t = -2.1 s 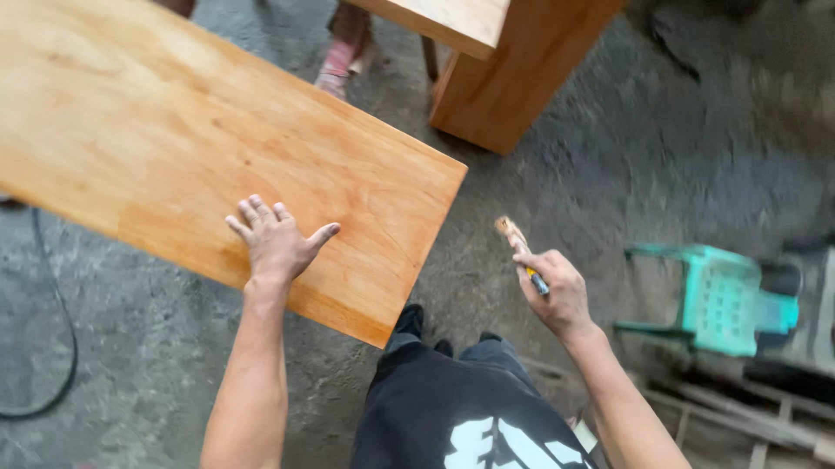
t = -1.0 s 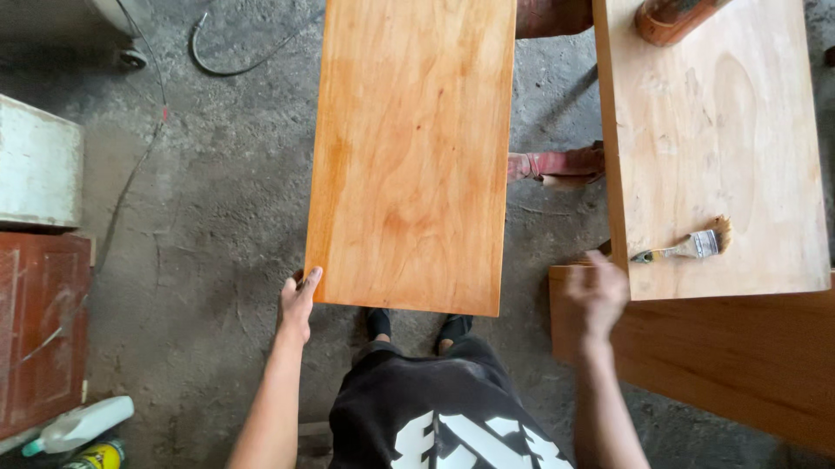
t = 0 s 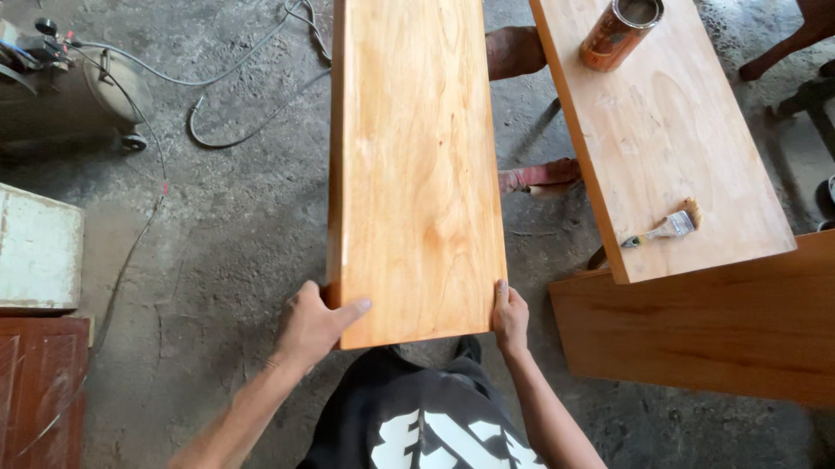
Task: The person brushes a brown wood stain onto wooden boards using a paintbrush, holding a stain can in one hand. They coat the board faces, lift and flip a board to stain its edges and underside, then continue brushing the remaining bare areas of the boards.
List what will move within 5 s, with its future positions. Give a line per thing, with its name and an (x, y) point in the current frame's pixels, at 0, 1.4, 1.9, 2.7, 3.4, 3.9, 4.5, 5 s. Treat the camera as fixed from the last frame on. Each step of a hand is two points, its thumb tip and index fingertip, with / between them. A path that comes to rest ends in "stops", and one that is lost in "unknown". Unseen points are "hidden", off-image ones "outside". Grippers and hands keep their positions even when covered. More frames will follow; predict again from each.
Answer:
long wooden board: (415, 143) (534, 117) (520, 137) (527, 138) (559, 156) (559, 156) (541, 142) (536, 146)
yellow-handled paintbrush: (665, 228) (665, 228) (665, 228) (707, 265) (710, 343) (642, 256) (545, 135) outside
left hand: (366, 302)/(334, 299) (537, 306)/(533, 278) (522, 292)/(579, 243) (535, 301)/(603, 230) (475, 81)/outside outside outside outside
right hand: (502, 277)/(490, 291) (553, 324)/(609, 274) (578, 326)/(616, 295) (722, 266)/(729, 268) (678, 376)/(690, 374) unknown

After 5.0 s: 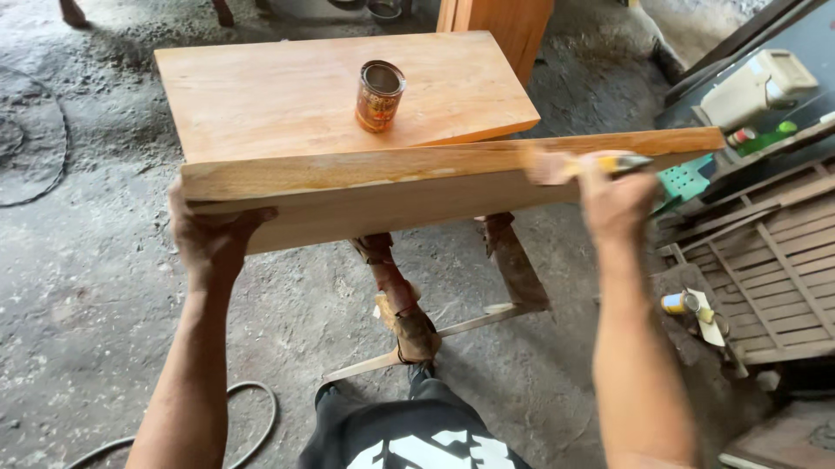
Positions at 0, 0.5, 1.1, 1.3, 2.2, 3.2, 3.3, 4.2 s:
long wooden board: (437, 185) (483, 171) (481, 172) (485, 170) (414, 182) (462, 203) (458, 202) (449, 255)
yellow-handled paintbrush: (584, 164) (371, 177) (264, 135) (286, 123) (552, 147) (630, 150) (613, 135) (597, 177)
left hand: (275, 211)/(208, 172) (286, 202)/(220, 160) (287, 196)/(222, 153) (291, 196)/(223, 153) (260, 203)/(199, 168) (199, 240)/(171, 216) (194, 235)/(169, 215) (246, 248)/(176, 263)
right hand: (582, 147)/(571, 159) (385, 169)/(378, 171) (281, 128)/(287, 134) (278, 118)/(281, 142) (564, 137)/(560, 148) (629, 160)/(629, 154) (642, 146)/(636, 147) (599, 160)/(593, 169)

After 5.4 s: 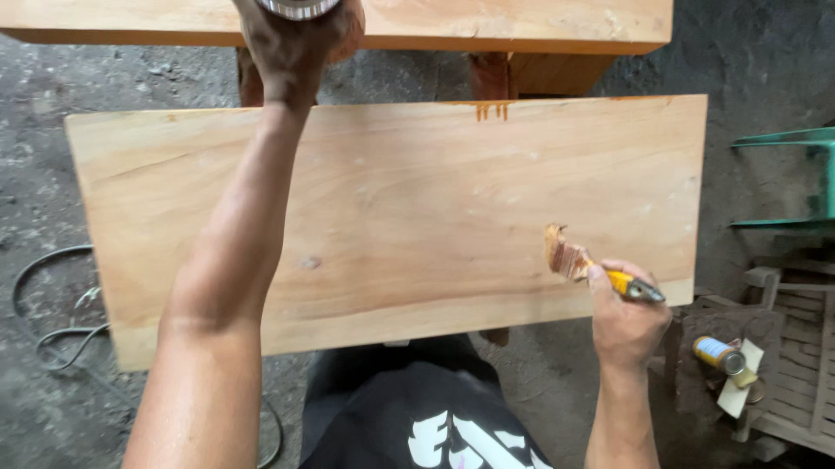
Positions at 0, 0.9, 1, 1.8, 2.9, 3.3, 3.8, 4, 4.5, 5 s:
yellow-handled paintbrush: (600, 271) (233, 355) (235, 339) (433, 306) (492, 184) (374, 172) (419, 137) (515, 112) (581, 98) (527, 183)
open orange stain can: (313, 13) (230, 323) (225, 331) (229, 316) (204, 328) (194, 345) (256, 385) (269, 404) (277, 407) (277, 392)
left hand: (340, 25)/(290, 4) (287, 319)/(191, 292) (285, 324)/(190, 296) (288, 327)/(191, 283) (268, 341)/(172, 293) (263, 359)/(157, 315) (306, 385)/(189, 376) (319, 398)/(201, 401) (325, 401)/(208, 409) (319, 392)/(206, 394)
right hand: (595, 269)/(607, 263) (227, 359)/(234, 347) (221, 342)/(226, 328) (444, 304)/(447, 298) (485, 175)/(482, 172) (397, 164)/(398, 166) (431, 128)/(430, 131) (512, 96)/(508, 106) (566, 81)/(566, 84) (526, 179)/(526, 180)

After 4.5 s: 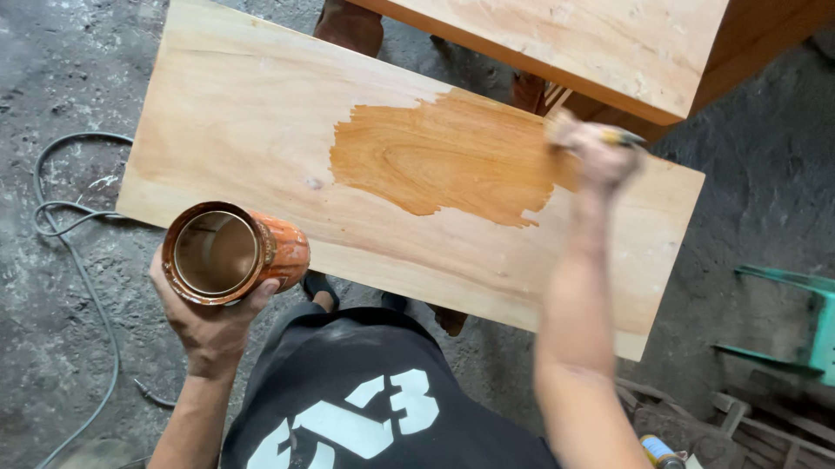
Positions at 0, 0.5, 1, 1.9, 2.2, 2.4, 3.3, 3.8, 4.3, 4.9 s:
yellow-handled paintbrush: (594, 134) (524, 192) (396, 216) (422, 243) (367, 221) (440, 264) (333, 270) (187, 252) (79, 314) (307, 346)
open orange stain can: (237, 253) (239, 245) (173, 250) (85, 289) (75, 291) (60, 295) (26, 303) (44, 308) (84, 304) (209, 298)
left hand: (278, 284)/(180, 241) (275, 277)/(183, 233) (207, 288)/(118, 231) (131, 322)/(43, 273) (123, 324)/(36, 271) (106, 328)/(20, 274) (78, 332)/outside (93, 332)/outside (134, 314)/(19, 281) (248, 327)/(167, 263)
right hand: (585, 116)/(584, 118) (525, 188)/(524, 189) (419, 222)/(416, 219) (415, 227)/(414, 237) (367, 211)/(366, 219) (427, 243)/(423, 257) (333, 266)/(336, 264) (181, 255)/(188, 246) (78, 321)/(74, 305) (311, 351)/(318, 341)

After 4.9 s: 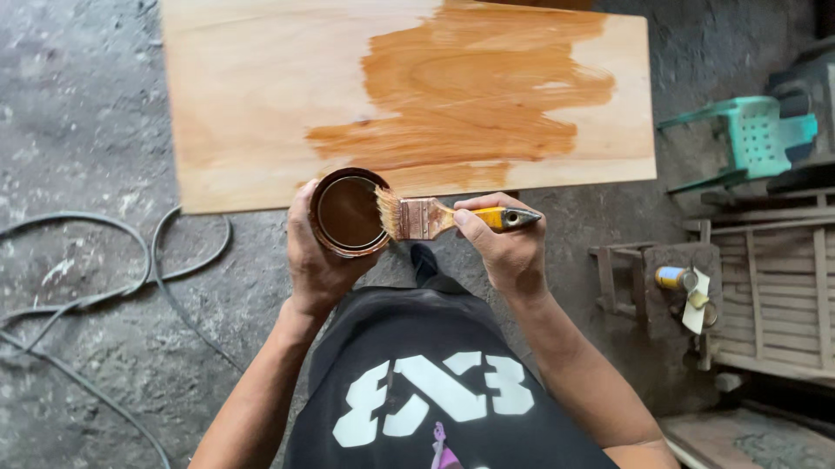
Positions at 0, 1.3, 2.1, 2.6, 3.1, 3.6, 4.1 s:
yellow-handled paintbrush: (454, 216) (556, 177) (605, 175) (502, 160) (509, 135) (448, 114) (468, 92)
open orange stain can: (350, 214) (370, 206) (401, 175) (420, 168) (421, 173) (431, 179) (448, 171)
left hand: (384, 237)/(312, 184) (402, 232)/(328, 189) (427, 207)/(367, 157) (446, 199)/(383, 148) (450, 200)/(383, 158) (462, 204)/(393, 168) (484, 193)/(408, 154)
right hand: (461, 215)/(460, 209) (553, 172)/(549, 169) (617, 173)/(618, 171) (512, 158)/(506, 156) (528, 128)/(523, 126) (473, 117)/(464, 125) (487, 92)/(482, 95)

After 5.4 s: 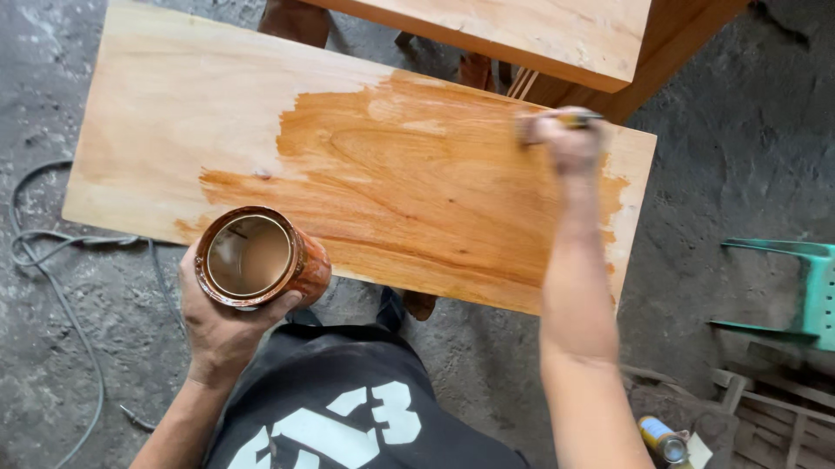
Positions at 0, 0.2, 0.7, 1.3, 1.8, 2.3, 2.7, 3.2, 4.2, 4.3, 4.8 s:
yellow-handled paintbrush: (557, 124) (629, 132) (673, 144) (657, 158) (669, 188) (605, 237) (601, 264) (625, 350) (660, 202) (655, 247) (662, 150)
open orange stain can: (261, 259) (260, 261) (262, 254) (303, 251) (324, 256) (317, 256) (329, 261) (332, 269) (329, 265) (320, 261) (309, 258)
left hand: (300, 295)/(219, 232) (297, 295)/(216, 235) (298, 289)/(216, 230) (334, 287)/(266, 220) (353, 295)/(287, 226) (342, 289)/(283, 230) (350, 293)/(297, 235) (351, 303)/(301, 241) (351, 305)/(297, 232) (345, 298)/(288, 226) (336, 295)/(273, 230)
right hand: (541, 124)/(535, 122) (594, 119)/(584, 126) (612, 115)/(594, 127) (663, 152)/(654, 154) (657, 180)/(652, 179) (602, 226)/(596, 227) (613, 259)/(611, 255) (631, 332)/(624, 326) (652, 214)/(653, 200) (646, 246)/(645, 231) (655, 160)/(656, 149)

